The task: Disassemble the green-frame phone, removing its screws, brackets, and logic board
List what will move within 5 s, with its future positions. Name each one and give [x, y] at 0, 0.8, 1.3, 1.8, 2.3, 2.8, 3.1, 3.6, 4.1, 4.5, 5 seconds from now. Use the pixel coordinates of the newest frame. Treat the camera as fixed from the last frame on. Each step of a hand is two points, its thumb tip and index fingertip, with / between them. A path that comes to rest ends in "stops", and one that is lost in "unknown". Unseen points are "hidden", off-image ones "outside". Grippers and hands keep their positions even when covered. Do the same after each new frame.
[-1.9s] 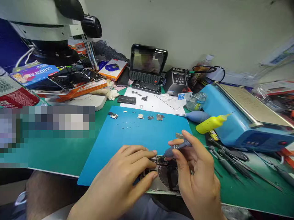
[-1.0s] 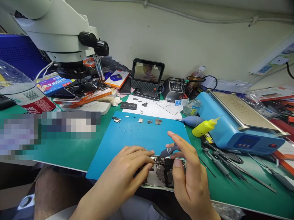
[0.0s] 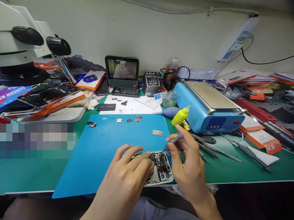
gray precision screwdriver: [174, 141] [169, 147] [177, 143] [178, 150] [169, 156] [170, 157] [170, 157] [179, 154] [190, 142] [188, 142] [187, 142]
left hand: [151, 161]/[152, 166] [150, 161]/[153, 164] [155, 152]/[155, 155] [150, 152]/[154, 156] [147, 151]/[152, 156] [153, 152]/[152, 157] [152, 154]/[155, 156] [161, 160]/[160, 162] [118, 121]/[117, 124] [130, 130]/[129, 122] [121, 123]/[129, 126]
right hand: [169, 144]/[176, 125] [170, 151]/[170, 130] [171, 146]/[181, 128] [171, 154]/[178, 135] [163, 156]/[169, 140] [174, 158]/[169, 141] [173, 159]/[169, 141] [176, 154]/[181, 140] [190, 142]/[201, 127] [189, 142]/[198, 126] [189, 141]/[197, 126]

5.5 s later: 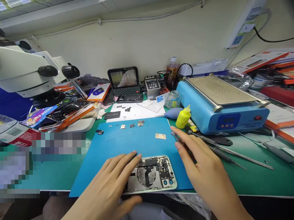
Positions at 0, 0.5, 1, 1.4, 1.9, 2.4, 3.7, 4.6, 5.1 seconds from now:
opened green-frame phone: [148, 175] [140, 175] [152, 188] [150, 186] [148, 185] [146, 184] [145, 182] [146, 183] [152, 186]
left hand: [137, 190]/[142, 156] [143, 188]/[135, 154] [140, 190]/[146, 179] [134, 168]/[141, 165] [133, 169]/[141, 166] [132, 168]/[141, 163] [134, 169]/[142, 163] [134, 169]/[140, 164] [143, 156]/[142, 155]
right hand: [178, 141]/[170, 128] [167, 149]/[162, 141] [151, 154]/[148, 154] [148, 155]/[145, 160] [150, 153]/[144, 162] [146, 153]/[145, 159] [142, 155]/[141, 162] [143, 149]/[143, 153] [152, 147]/[146, 142]

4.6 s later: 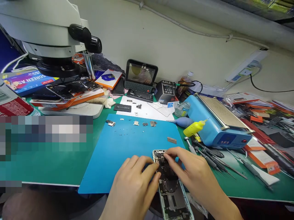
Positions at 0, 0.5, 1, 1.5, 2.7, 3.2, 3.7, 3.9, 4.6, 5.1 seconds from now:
left hand: [154, 170]/[160, 166] [157, 158]/[160, 157] [157, 151]/[158, 152] [155, 150]/[156, 149] [156, 154]/[157, 153] [156, 151]/[157, 153] [155, 150]/[157, 152] stops
right hand: [168, 153]/[166, 156] [175, 151]/[170, 146] [169, 157]/[165, 155] [166, 156]/[161, 155] [168, 152]/[166, 154] [165, 157]/[166, 154] [162, 157]/[161, 155] [163, 158]/[161, 159] [163, 159]/[159, 156] [164, 159]/[159, 155]

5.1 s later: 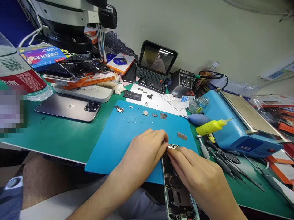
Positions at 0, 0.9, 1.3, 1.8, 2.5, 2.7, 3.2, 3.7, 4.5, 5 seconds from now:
opened green-frame phone: [178, 185] [178, 182] [177, 179] [180, 183] [180, 183] [180, 183] [163, 172] [144, 165] [158, 152] [160, 152]
gray precision screwdriver: [204, 149] [204, 149] [204, 149] [204, 149] [204, 149] [204, 149] [204, 149] [205, 150] [224, 160] [218, 168]
small black and silver phone component: hidden [168, 150] [168, 149] [168, 106] [166, 109] stops
left hand: [165, 142]/[165, 145] [155, 145]/[166, 135] [155, 143]/[164, 135] [155, 136]/[159, 139] [159, 134]/[160, 138] [172, 156]/[174, 157] [192, 205]/[193, 200] [139, 173]/[152, 152] [151, 160]/[172, 164] [150, 162]/[176, 166]
right hand: [174, 154]/[168, 150] [174, 155]/[172, 145] [177, 154]/[170, 154] [164, 108]/[167, 100] [198, 131]/[190, 128] [204, 146]/[192, 140] [216, 147]/[204, 139] [207, 147]/[204, 150] [219, 160]/[220, 153] [234, 157]/[230, 150]

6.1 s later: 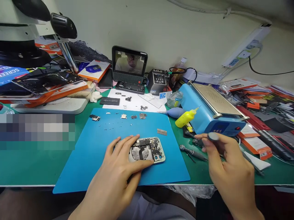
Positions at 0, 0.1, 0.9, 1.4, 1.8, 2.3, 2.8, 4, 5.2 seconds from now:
dark gray precision screwdriver: [208, 139] [194, 147] [180, 144] [172, 147] [171, 148] [166, 145] [166, 145] [176, 149] [170, 148]
left hand: [135, 163]/[154, 158] [133, 162]/[154, 154] [128, 167]/[155, 161] [130, 166]/[154, 166] [130, 167]/[154, 166] [133, 166]/[153, 167] [135, 165]/[153, 166] [152, 167]/[153, 167] [152, 166]/[153, 166]
right hand: [200, 139]/[197, 137] [193, 144]/[189, 143] [181, 142]/[190, 126] [167, 150]/[178, 133] [166, 151]/[176, 134] [157, 150]/[164, 133] [165, 151]/[169, 130] [170, 149]/[181, 134] [168, 153]/[174, 133]

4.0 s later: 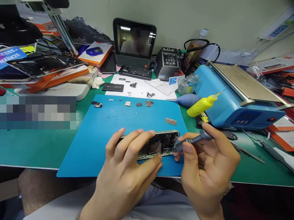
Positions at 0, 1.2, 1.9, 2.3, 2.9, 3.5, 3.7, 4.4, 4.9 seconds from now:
dark gray precision screwdriver: [191, 141] [184, 140] [192, 144] [203, 143] [192, 139] [188, 137] [190, 138] [186, 136] [192, 135]
right hand: [183, 141]/[200, 123] [180, 146]/[192, 122] [181, 146]/[205, 123] [187, 143]/[216, 125] [181, 140]/[201, 121] [174, 141]/[197, 120] [180, 142]/[199, 121] [180, 142]/[194, 117] [181, 139]/[202, 118]

